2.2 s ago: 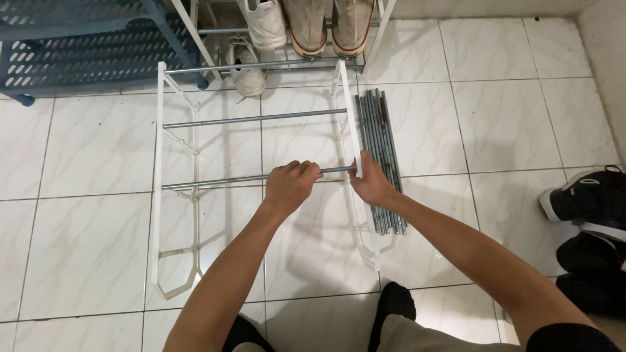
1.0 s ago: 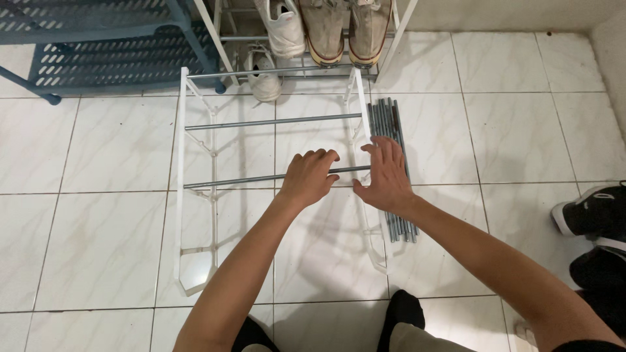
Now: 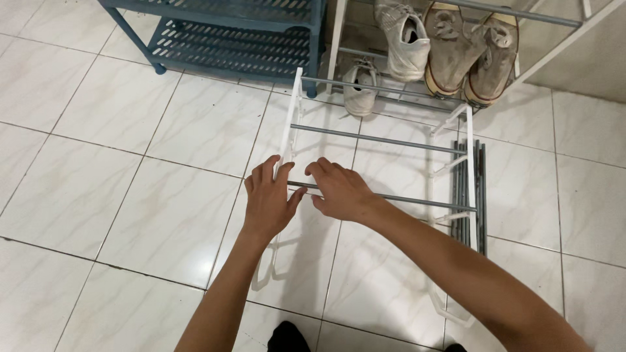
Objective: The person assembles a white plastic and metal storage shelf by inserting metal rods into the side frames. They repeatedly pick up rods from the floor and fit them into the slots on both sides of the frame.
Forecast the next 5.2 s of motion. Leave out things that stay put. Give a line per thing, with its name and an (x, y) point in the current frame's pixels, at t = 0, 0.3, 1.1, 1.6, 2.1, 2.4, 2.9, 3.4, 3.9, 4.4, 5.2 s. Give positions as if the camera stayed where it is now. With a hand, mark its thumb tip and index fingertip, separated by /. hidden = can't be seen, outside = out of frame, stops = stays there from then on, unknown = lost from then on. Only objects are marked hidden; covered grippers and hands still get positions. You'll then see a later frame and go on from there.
white plastic shelf frame: (372, 186) (370, 175) (370, 174) (369, 173) (369, 172) (370, 173) (370, 174) (370, 173) (369, 180) stops
gray metal rod: (381, 196) (373, 189) (374, 192) (371, 192) (373, 188) (375, 191) (374, 189) (383, 198) (425, 184) (576, 169) (539, 177)
left hand: (303, 191)/(292, 165) (289, 186)/(277, 163) (275, 181)/(275, 163) (274, 184)/(272, 164) (275, 183)/(274, 164) (275, 184)/(274, 164) (277, 184)/(275, 164) (276, 183)/(274, 163) (299, 180)/(292, 154) (425, 196)/(425, 193) (528, 231)/(512, 226)
right hand: (317, 196)/(312, 173) (300, 188)/(298, 177) (295, 179)/(298, 184) (294, 186)/(300, 176) (303, 180)/(302, 180) (304, 180)/(301, 180) (299, 184)/(300, 181) (316, 164)/(303, 162) (338, 173)/(338, 173) (450, 187)/(453, 187) (544, 193)/(538, 185)

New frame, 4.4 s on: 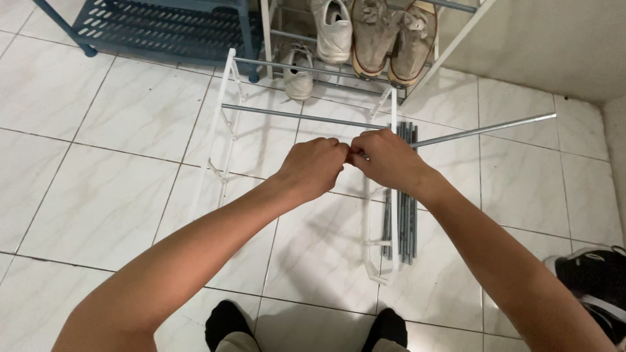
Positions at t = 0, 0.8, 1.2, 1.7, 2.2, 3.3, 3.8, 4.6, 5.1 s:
white plastic shelf frame: (301, 161) (301, 161) (301, 161) (301, 161) (301, 161) (301, 195) (286, 219) stops
gray metal rod: (452, 136) (451, 153) (419, 178) (404, 190) (404, 189) hidden hidden hidden hidden
gray metal rod: (305, 116) (305, 116) (305, 116) (305, 116) (305, 116) (304, 152) (292, 176) (293, 173) (288, 179)
left hand: (333, 167)/(334, 165) (432, 198)/(421, 196) (410, 196)/(408, 176) (401, 194)/(401, 183) (398, 192)/(398, 184) (353, 161)/(348, 159) (355, 186)/(346, 181) (362, 183)/(348, 180) (357, 184)/(343, 186)
right hand: (351, 157)/(355, 158) (448, 165)/(446, 160) (415, 196)/(417, 191) (388, 200)/(395, 201) (390, 205)/(397, 200) (386, 172)/(399, 146) (377, 189)/(379, 183) (379, 183)/(385, 183) (376, 191)/(380, 184)

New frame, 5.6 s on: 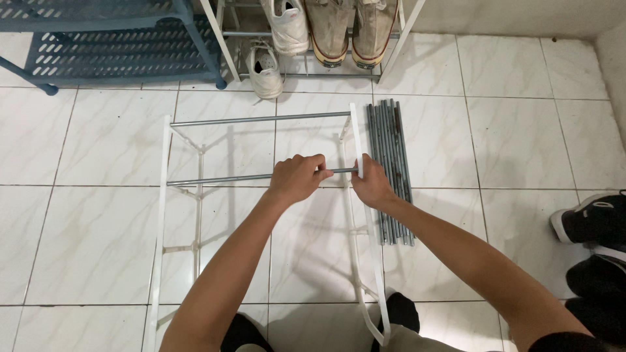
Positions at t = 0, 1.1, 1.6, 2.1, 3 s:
white plastic shelf frame: (264, 223) (268, 220) (270, 220) (268, 216) (276, 212)

